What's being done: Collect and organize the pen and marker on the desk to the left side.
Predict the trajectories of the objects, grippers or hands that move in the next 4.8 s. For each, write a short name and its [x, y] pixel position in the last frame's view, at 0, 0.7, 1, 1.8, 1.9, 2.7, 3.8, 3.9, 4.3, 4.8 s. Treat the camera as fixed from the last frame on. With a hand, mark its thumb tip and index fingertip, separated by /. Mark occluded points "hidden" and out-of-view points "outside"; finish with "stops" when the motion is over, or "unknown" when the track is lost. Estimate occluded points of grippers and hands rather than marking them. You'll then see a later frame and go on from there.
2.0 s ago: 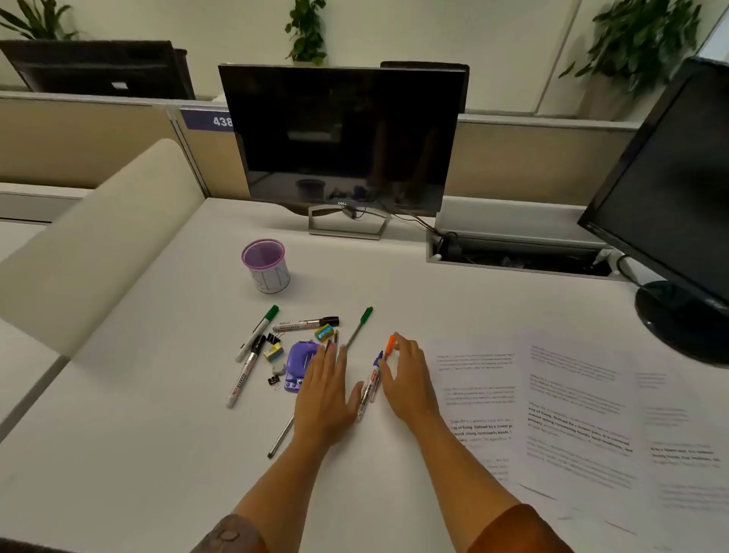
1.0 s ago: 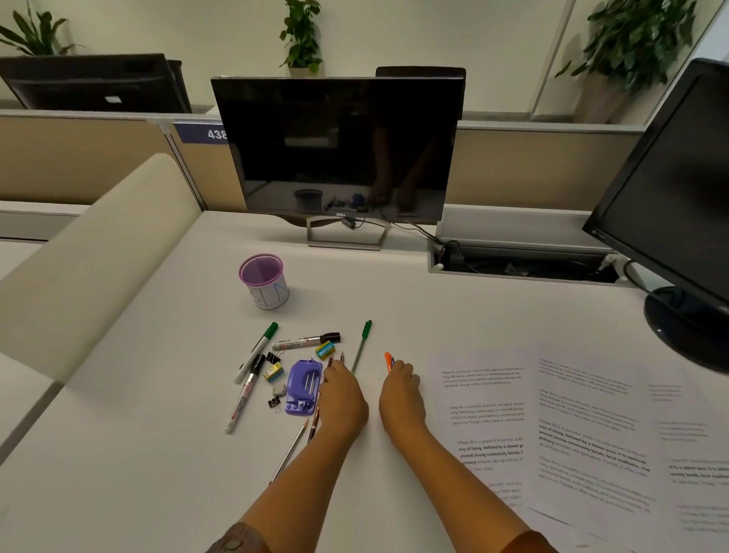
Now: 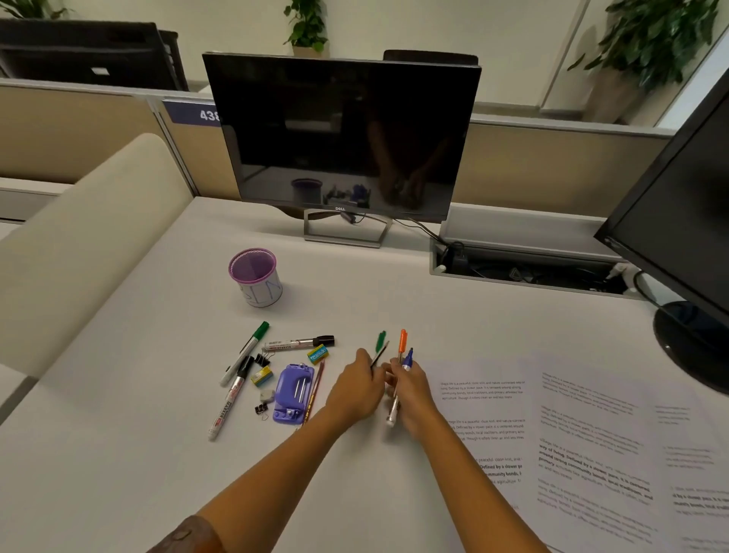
orange and blue capped pens: [401, 371] [406, 391] [407, 399] [395, 388] [400, 382] [392, 373] [355, 366] [348, 359] [312, 333] [289, 325]
thin green pen: [379, 347] [408, 382] [408, 384] [391, 375] [398, 367] [384, 373] [347, 364] [340, 357] [304, 328] [279, 322]
red pencil: [313, 392] [318, 379] [320, 373] [381, 416] [385, 409] [391, 380] [350, 374] [344, 369] [316, 360] [292, 339]
left hand: [378, 364]/[373, 370] [342, 381]/[335, 368] [314, 397]/[308, 373] [373, 386]/[381, 389] [361, 382]/[369, 379] [337, 377]/[346, 368] [372, 370]/[379, 370] [362, 358]/[372, 364] [337, 332]/[331, 345] [313, 310]/[315, 332]
right hand: [395, 361]/[385, 364] [404, 371]/[398, 383] [402, 374]/[398, 385] [385, 377]/[376, 384] [390, 367]/[384, 374] [365, 363]/[370, 393] unknown

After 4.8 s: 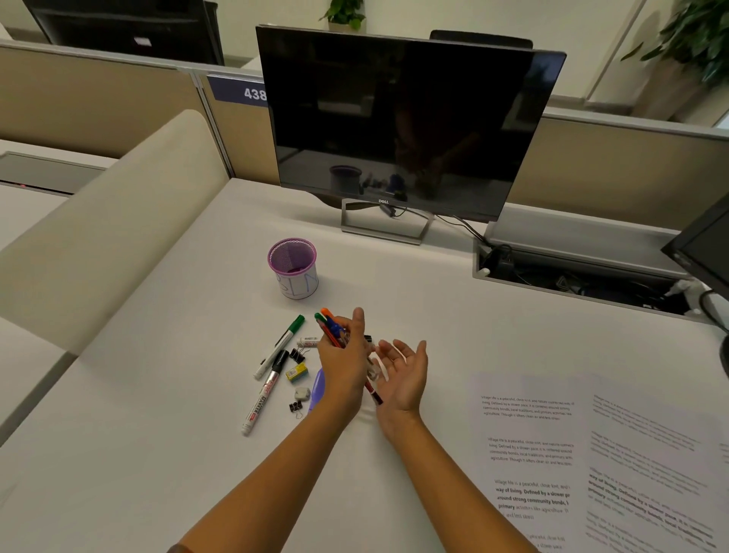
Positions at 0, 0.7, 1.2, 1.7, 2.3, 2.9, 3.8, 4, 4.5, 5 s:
orange and blue capped pens: [335, 327] [315, 327] [186, 328] [175, 322] [176, 319] [159, 343] stops
thin green pen: [325, 323] [238, 324] [185, 324] [179, 322] [179, 318] [168, 339] stops
red pencil: [337, 342] [306, 334] [197, 327] [189, 327] [189, 324] [172, 350] stops
striped pencil: [311, 463] [311, 463] [311, 463] [311, 463] [311, 463] [311, 463] [311, 463] [311, 463] [311, 463] [316, 490]
green-capped marker: [280, 347] [280, 347] [280, 347] [280, 347] [280, 347] [280, 347] [285, 327] [286, 332] [322, 416] [334, 428]
black-capped marker: [265, 392] [265, 392] [265, 392] [265, 392] [265, 392] [265, 392] [284, 319] [285, 319] [332, 407] [343, 420]
black-capped marker: [311, 342] [311, 342] [311, 342] [311, 342] [311, 342] [311, 342] [347, 332] [348, 334] [382, 335] [402, 370]
left hand: [358, 311]/[358, 334] [333, 314]/[334, 341] [202, 327]/[165, 328] [194, 325]/[162, 331] [190, 326]/[163, 328] [275, 379]/[262, 376] [281, 343]/[273, 334] [286, 348]/[277, 338] [336, 438]/[317, 421] [336, 454]/[324, 442]
right hand: [416, 341]/[386, 340] [389, 339]/[357, 340] [362, 367]/[379, 352] [352, 372]/[374, 350] [351, 375]/[371, 352] [352, 373]/[370, 353] [363, 347]/[367, 342] [367, 347]/[368, 343] [411, 349]/[406, 345] [438, 348]/[438, 346]

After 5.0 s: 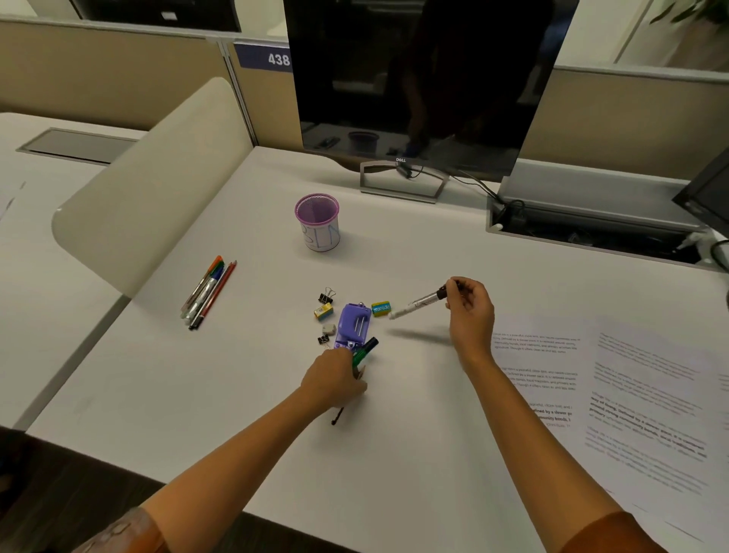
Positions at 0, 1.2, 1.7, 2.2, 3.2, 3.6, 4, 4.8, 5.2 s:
green-capped marker: [358, 358] [390, 346] [356, 310] [253, 288] [229, 280] [229, 282] [228, 284] [232, 285] [221, 288]
black-capped marker: [367, 348] [399, 330] [360, 285] [243, 268] [232, 269] [233, 270] [233, 272] [232, 277] [222, 284]
black-capped marker: [419, 302] [403, 342] [373, 300] [246, 281] [238, 283] [237, 284] [234, 286] [240, 289] [226, 291]
left hand: [360, 378]/[350, 368] [429, 343]/[405, 356] [378, 308]/[359, 306] [257, 289]/[228, 262] [246, 290]/[201, 285] [247, 292]/[204, 282] [242, 295]/[201, 277] [250, 294]/[209, 270] [338, 350]/[327, 293]
right hand: [453, 282]/[452, 280] [446, 322]/[439, 326] [432, 318]/[425, 312] [407, 307]/[414, 299] [395, 311]/[411, 298] [395, 310]/[411, 298] [396, 310]/[411, 298] [395, 311]/[411, 299] [382, 323]/[387, 294]

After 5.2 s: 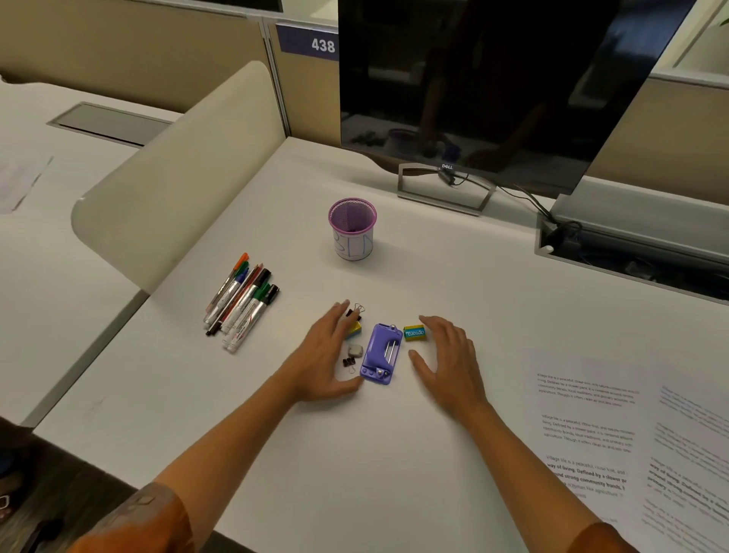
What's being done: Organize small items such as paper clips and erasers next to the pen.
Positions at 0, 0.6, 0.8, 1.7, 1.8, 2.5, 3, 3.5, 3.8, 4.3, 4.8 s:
purple hole punch: [382, 352] [382, 352] [382, 352] [382, 352] [382, 352] [382, 352] [382, 352] [382, 352] [382, 352] [382, 352] [393, 337]
blue and yellow eraser: [415, 333] [422, 339] [424, 340] [372, 318] [341, 327] [260, 305] [188, 270] [213, 273] [219, 277] stops
bunch of binder clips and small erasers: [353, 339] [357, 330] [347, 328] [322, 329] [326, 340] [266, 314] [210, 276] [210, 279] [216, 282] stops
left hand: [365, 377]/[357, 311] [358, 350]/[356, 339] [348, 346]/[344, 339] [321, 316]/[329, 315] [327, 321]/[335, 316] [245, 284]/[257, 294] [205, 248]/[214, 265] [230, 270]/[211, 259] [217, 262]/[216, 255] [233, 257]/[233, 243] [329, 291]/[327, 269]
right hand: [415, 351]/[422, 319] [422, 346]/[416, 330] [422, 346]/[418, 329] [364, 322]/[370, 306] [336, 332]/[341, 315] [429, 322]/[429, 314] [446, 328]/[455, 318] [440, 328]/[453, 317] [439, 328]/[453, 317] [394, 358]/[421, 318] [378, 363]/[401, 315]

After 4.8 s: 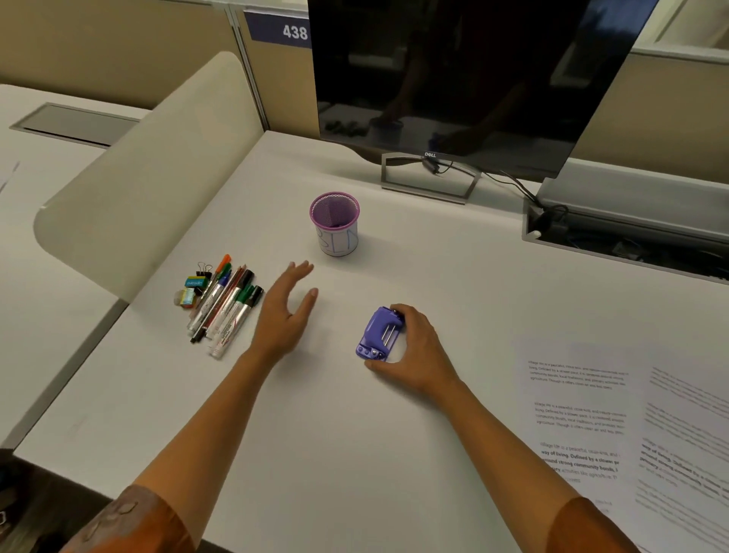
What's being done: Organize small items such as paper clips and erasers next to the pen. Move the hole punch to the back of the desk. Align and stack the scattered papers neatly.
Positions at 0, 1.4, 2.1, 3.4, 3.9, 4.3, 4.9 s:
purple hole punch: [380, 334] [600, 268] [598, 263] [623, 277] stops
printed paper sheet: [578, 428] [578, 428] [578, 428] [578, 428] [541, 460] [531, 455] [529, 451]
printed paper sheet: [681, 445] [681, 445] [681, 445] [681, 445] [681, 445] [681, 445] [601, 445]
left hand: [313, 290]/[311, 267] [472, 315]/[460, 286] [472, 315]/[460, 286] [518, 395]/[491, 349] [531, 402]/[487, 337] [513, 394]/[489, 365] [509, 400]/[493, 366]
right hand: [368, 360]/[388, 310] [571, 262]/[622, 273] [566, 257]/[627, 267] [535, 413]/[570, 393] [520, 416]/[576, 393] [544, 417]/[595, 398] [637, 480]/outside

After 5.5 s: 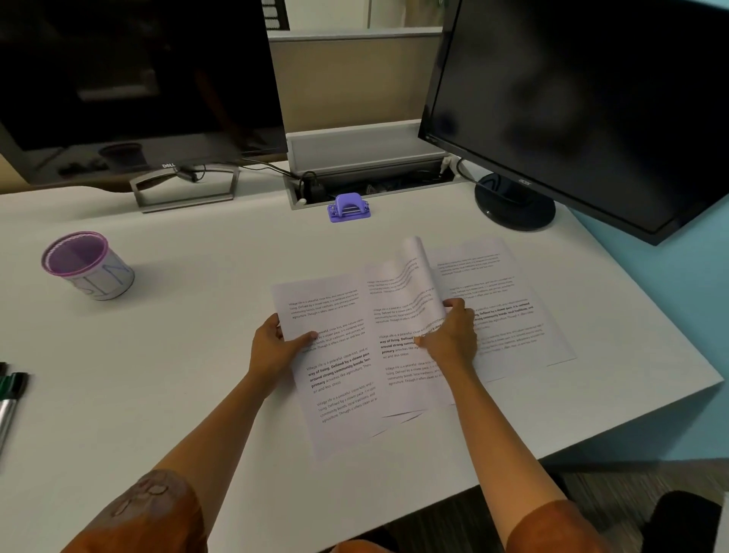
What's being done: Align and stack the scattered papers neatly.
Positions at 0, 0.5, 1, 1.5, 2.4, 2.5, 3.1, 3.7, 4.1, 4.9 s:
printed paper sheet: [336, 365] [295, 369] [292, 372] [292, 372] hidden hidden hidden hidden hidden hidden
printed paper sheet: [408, 331] [344, 357] [350, 359] [351, 359] [315, 388] [304, 396] hidden hidden hidden hidden
printed paper sheet: [501, 308] [501, 308] [496, 306] [490, 305] [366, 330] [359, 341] [350, 351] [345, 355] [341, 333] [320, 291]
left hand: [315, 337]/[299, 318] [319, 334]/[298, 313] [318, 336]/[297, 315] [318, 337]/[296, 316] [295, 308]/[299, 307] [292, 305]/[299, 307] [311, 332]/[305, 320] [316, 328]/[314, 320] [309, 302]/[305, 291] [280, 268]/[274, 249]
right hand: [410, 338]/[445, 307] [361, 347]/[400, 307] [450, 322]/[494, 308] [460, 330]/[477, 314] [340, 351]/[344, 318] [322, 357]/[330, 329] [364, 348]/[410, 316] [372, 331]/[404, 308] [364, 314]/[364, 301] [344, 278]/[351, 260]

